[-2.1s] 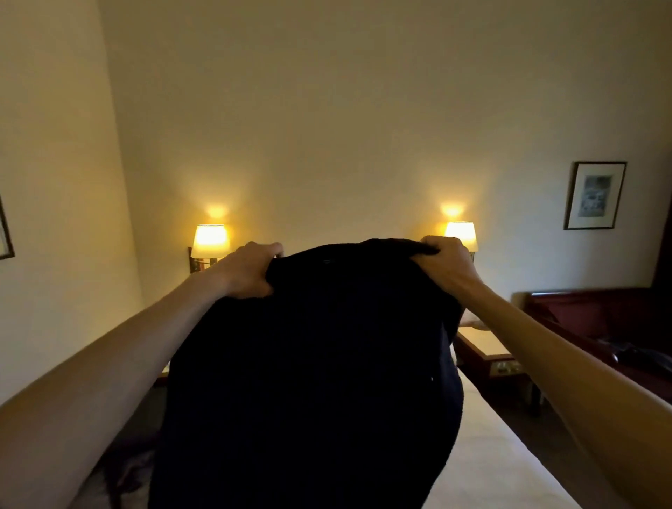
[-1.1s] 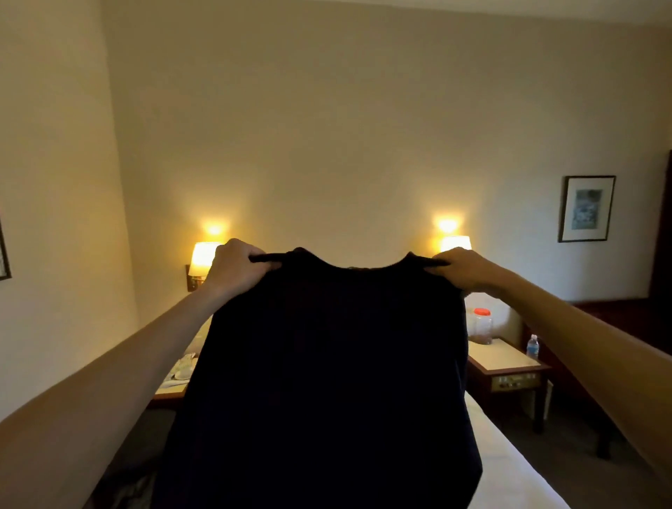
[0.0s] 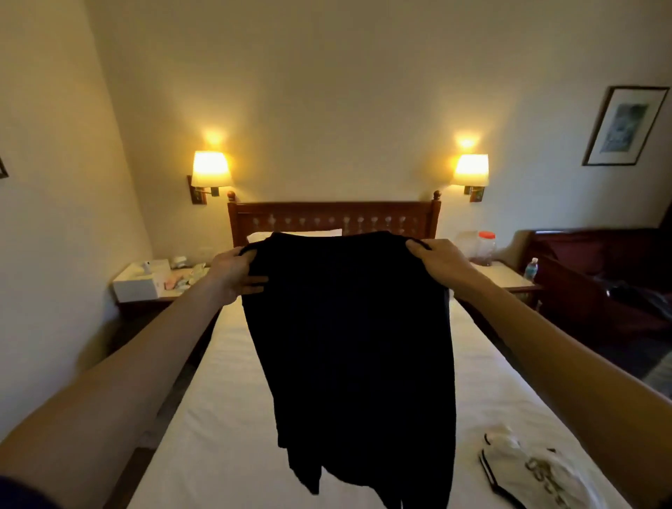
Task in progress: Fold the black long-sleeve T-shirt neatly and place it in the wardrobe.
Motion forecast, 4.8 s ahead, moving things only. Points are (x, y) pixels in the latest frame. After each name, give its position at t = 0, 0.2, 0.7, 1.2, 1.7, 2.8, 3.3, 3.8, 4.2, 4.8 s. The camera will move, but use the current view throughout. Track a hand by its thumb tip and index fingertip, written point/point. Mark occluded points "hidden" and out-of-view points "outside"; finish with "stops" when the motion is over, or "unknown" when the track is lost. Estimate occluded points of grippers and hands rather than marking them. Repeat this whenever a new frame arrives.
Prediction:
black long-sleeve T-shirt: (357, 357) (313, 370) (314, 376) (358, 486) (349, 502) (352, 506) outside outside outside outside
left hand: (256, 252)/(262, 252) (218, 263)/(221, 263) (315, 244)/(320, 251) (422, 504)/(419, 483) outside outside outside (259, 490)/(230, 491) (262, 458)/(238, 455) (312, 504)/(310, 481)
right hand: (408, 240)/(403, 255) (352, 296)/(340, 306) (385, 346)/(368, 340) outside outside outside outside (323, 427)/(320, 428) (321, 456)/(317, 442) (336, 498)/(337, 477)

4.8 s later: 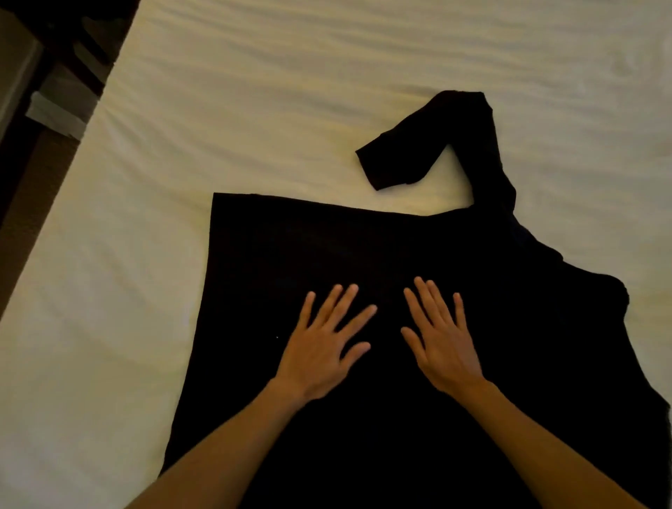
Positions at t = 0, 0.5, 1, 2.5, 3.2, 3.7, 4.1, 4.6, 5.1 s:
black long-sleeve T-shirt: (404, 352) (404, 352) (404, 352) (404, 352) (424, 366) (431, 367) (439, 388) stops
left hand: (360, 338)/(362, 298) (464, 293)/(455, 257) (456, 299)/(450, 257) (457, 298)/(453, 257) (464, 298)/(455, 259) (501, 482)/(488, 429) outside/(483, 470) outside/(286, 450) outside/(319, 481)
right hand: (405, 327)/(411, 291) (507, 304)/(511, 272) (510, 302)/(511, 271) (592, 305)/(621, 279) (634, 416)/(651, 436) outside outside outside outside

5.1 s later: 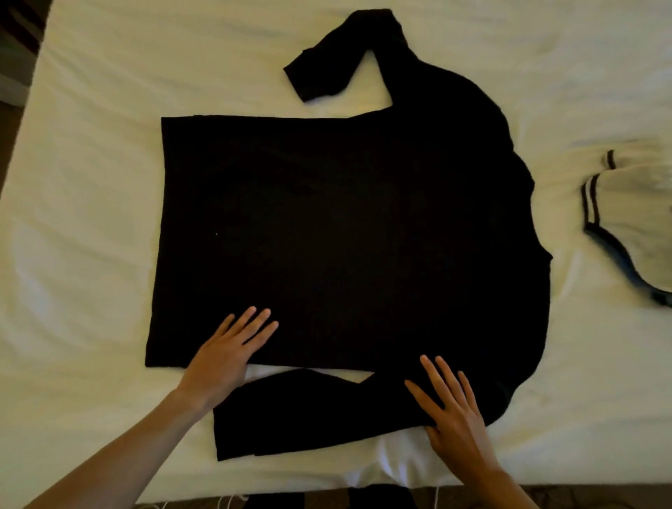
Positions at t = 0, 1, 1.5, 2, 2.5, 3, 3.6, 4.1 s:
black long-sleeve T-shirt: (352, 241) (344, 210) (365, 210) (365, 208) (355, 203) (355, 203) (358, 211) (358, 205)
left hand: (247, 364)/(276, 322) (313, 257)/(322, 231) (208, 239)/(202, 242) (161, 248)/(159, 272) (307, 272)/(295, 242) (416, 283)/(362, 247) (391, 300)/(355, 276) (310, 256)/(306, 254)
right hand: (427, 412)/(408, 379) (489, 289)/(509, 265) (346, 299)/(357, 255) (339, 302)/(356, 258) (397, 277)/(387, 254) (440, 276)/(463, 250) (433, 276)/(462, 249) (433, 276)/(459, 251)

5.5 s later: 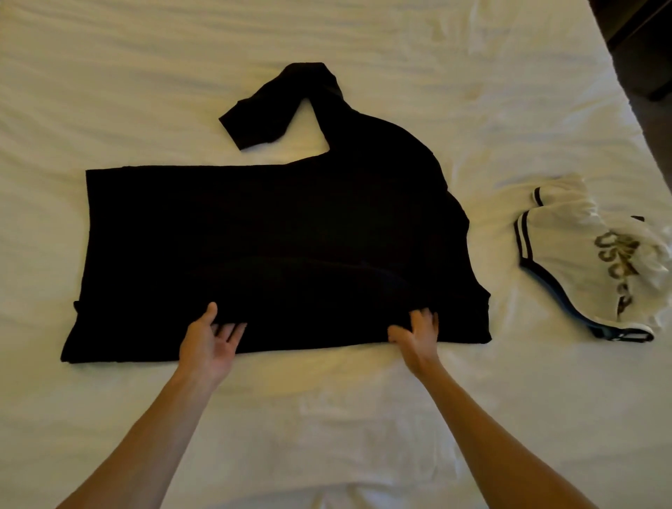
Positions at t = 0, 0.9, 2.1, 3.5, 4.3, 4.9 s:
black long-sleeve T-shirt: (284, 255) (287, 258) (283, 259) (294, 254) (302, 265) (291, 267)
left hand: (219, 305)/(222, 297) (207, 311)/(205, 291) (350, 326)/(338, 291) (261, 192)/(266, 171) (286, 240)/(293, 228) (220, 236)/(229, 204)
right hand: (386, 325)/(397, 299) (402, 291)/(385, 276) (453, 306)/(447, 303) (392, 164)/(394, 145) (430, 235)/(428, 226) (283, 260)/(286, 217)

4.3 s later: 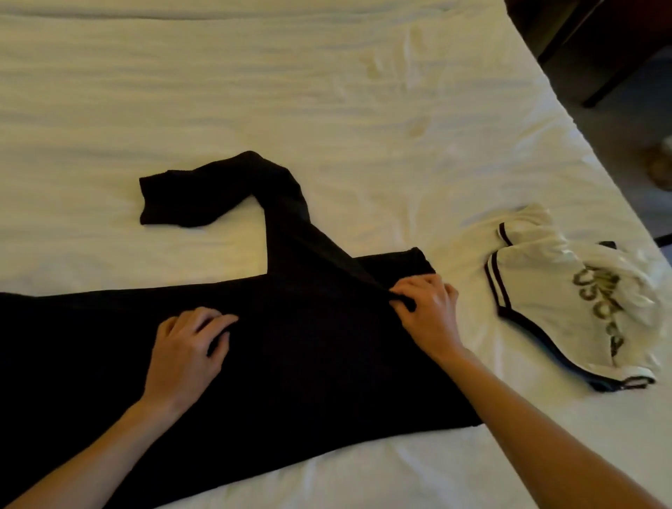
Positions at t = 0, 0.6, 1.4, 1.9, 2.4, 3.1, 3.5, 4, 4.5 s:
black long-sleeve T-shirt: (242, 373) (225, 381) (225, 381) (225, 381) (239, 371) (226, 382) (223, 385) (235, 385) (222, 388)
left hand: (223, 334)/(230, 317) (140, 339)/(148, 297) (41, 414)/(21, 356) (254, 265)/(268, 255) (294, 240)/(291, 229) (170, 269)/(200, 243) (164, 364)/(174, 319) (136, 278)/(134, 292) (22, 348)/(21, 327)
right hand: (396, 299)/(392, 289) (223, 359)/(222, 303) (260, 363)/(247, 321) (291, 339)/(315, 302) (293, 342)/(314, 300) (294, 341)/(313, 316) (296, 361)/(299, 341) (235, 377)/(238, 326) (235, 375)/(239, 324)

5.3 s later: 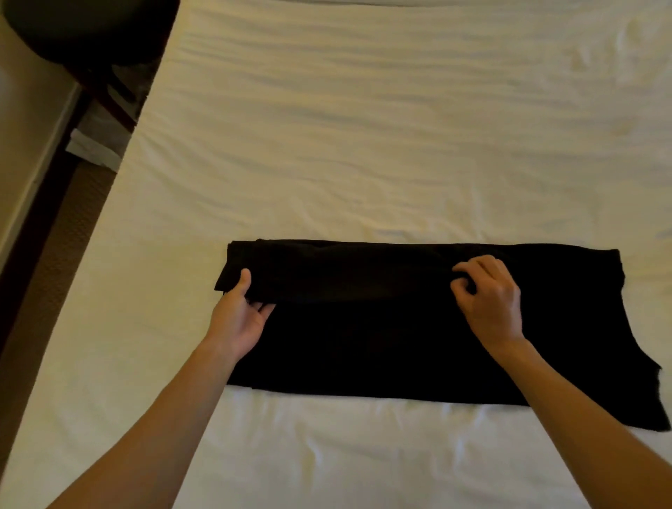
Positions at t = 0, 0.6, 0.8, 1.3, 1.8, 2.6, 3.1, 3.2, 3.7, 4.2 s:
black long-sleeve T-shirt: (425, 320) (423, 321) (422, 321) (414, 340) (448, 371) (451, 362) (420, 465) (428, 478) (424, 386) (435, 385)
left hand: (251, 272)/(260, 269) (259, 254)/(258, 230) (263, 252)/(263, 235) (208, 342)/(201, 348) (345, 303)/(332, 321) (276, 402)/(326, 364) (284, 461)/(285, 454) (325, 451)/(321, 439) (414, 303)/(413, 304) (402, 308)/(375, 318)
right hand: (468, 276)/(461, 272) (274, 393)/(288, 323) (253, 380)/(254, 328) (283, 468)/(259, 424) (388, 487)/(389, 453) (341, 508)/(380, 446) outside outside (537, 400)/(538, 390) (474, 437)/(473, 452)

